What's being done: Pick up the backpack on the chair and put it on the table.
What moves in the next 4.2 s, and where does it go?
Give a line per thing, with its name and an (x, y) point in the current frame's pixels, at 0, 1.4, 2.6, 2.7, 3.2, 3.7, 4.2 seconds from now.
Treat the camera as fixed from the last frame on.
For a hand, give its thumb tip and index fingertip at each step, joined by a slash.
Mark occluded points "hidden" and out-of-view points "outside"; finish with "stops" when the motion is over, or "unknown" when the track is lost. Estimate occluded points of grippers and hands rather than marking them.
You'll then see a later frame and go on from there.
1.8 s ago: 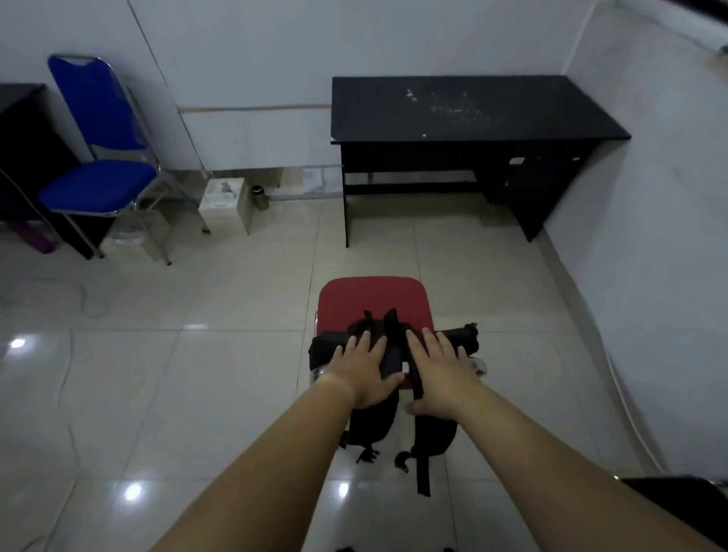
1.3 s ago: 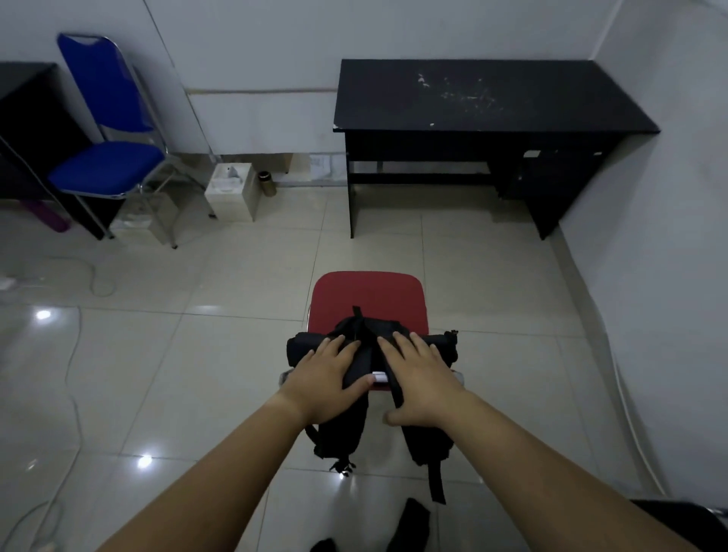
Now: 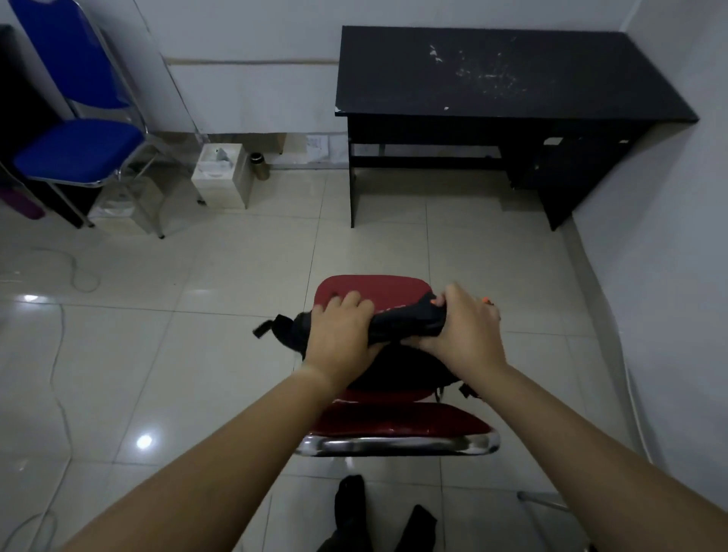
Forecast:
black backpack: (387, 345) (394, 376) (702, 163) (703, 137) (703, 6) outside outside
left hand: (391, 340)/(370, 319) (365, 359)/(363, 363) (678, 113)/(646, 130) (677, 84)/(649, 104) outside outside outside
right hand: (399, 338)/(438, 312) (424, 364)/(425, 352) outside outside outside outside outside

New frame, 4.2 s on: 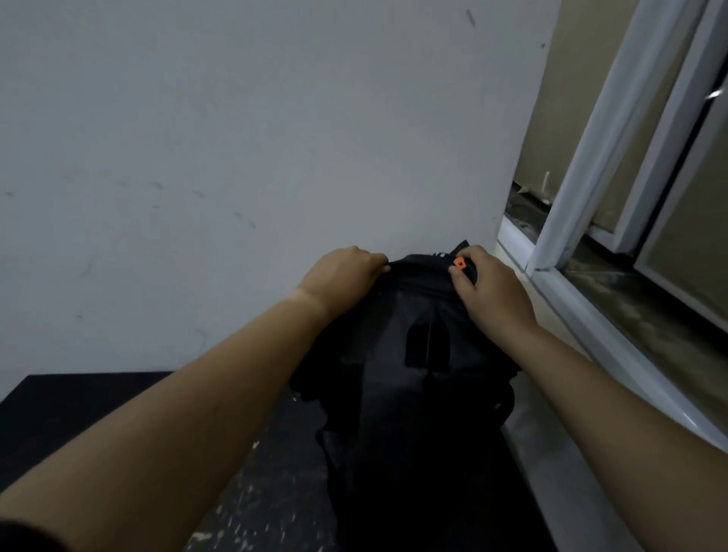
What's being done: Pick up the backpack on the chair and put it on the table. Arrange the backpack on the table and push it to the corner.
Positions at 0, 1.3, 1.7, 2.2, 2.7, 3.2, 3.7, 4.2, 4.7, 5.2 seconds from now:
black backpack: (412, 376) (414, 426) (414, 418) (416, 431) (411, 436) stops
left hand: (385, 263)/(373, 270) (453, 546)/(412, 466) (451, 530)/(413, 452) outside/(416, 484) outside/(412, 533) outside unknown
right hand: (454, 266)/(458, 266) (431, 511)/(448, 440) (430, 498)/(448, 430) (447, 518)/(461, 474) outside/(474, 533) outside unknown

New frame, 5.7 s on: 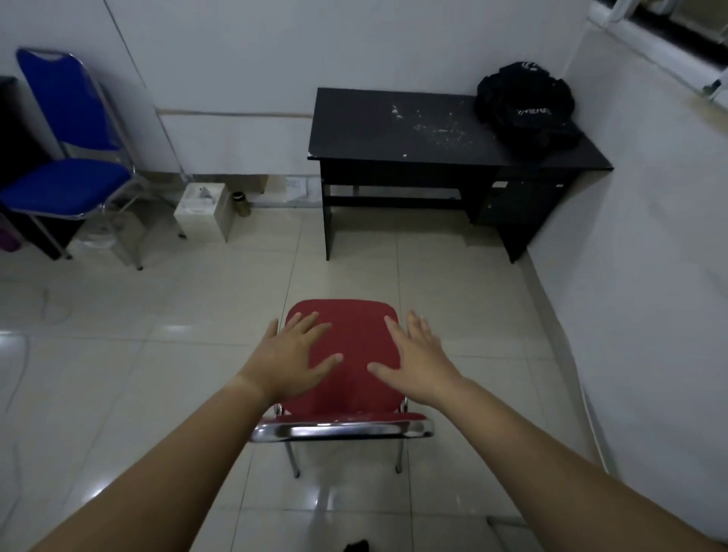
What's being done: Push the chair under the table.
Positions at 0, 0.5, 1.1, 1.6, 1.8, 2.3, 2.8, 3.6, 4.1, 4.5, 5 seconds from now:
red chair with chrome frame: (342, 376) (342, 375) (373, 348) (405, 303) (403, 291) (397, 262) (412, 232) (431, 183) (424, 161) (413, 150) (433, 149)
left hand: (344, 355)/(330, 320) (305, 426)/(331, 417) (345, 392)/(363, 389) (383, 332)/(396, 334) (371, 317)/(387, 320) (366, 283)/(380, 286) (390, 250)/(401, 252) (402, 197)/(407, 200) (405, 168)/(412, 170) (395, 152)/(401, 154) (418, 140)/(424, 141)
right hand: (369, 363)/(389, 312) (397, 427)/(376, 417) (423, 399)/(407, 390) (453, 353)/(435, 341) (439, 336)/(425, 329) (435, 310)/(419, 298) (448, 270)/(437, 261) (448, 215)/(439, 208) (446, 183)/(440, 176) (434, 158)/(428, 157) (454, 152)/(452, 145)

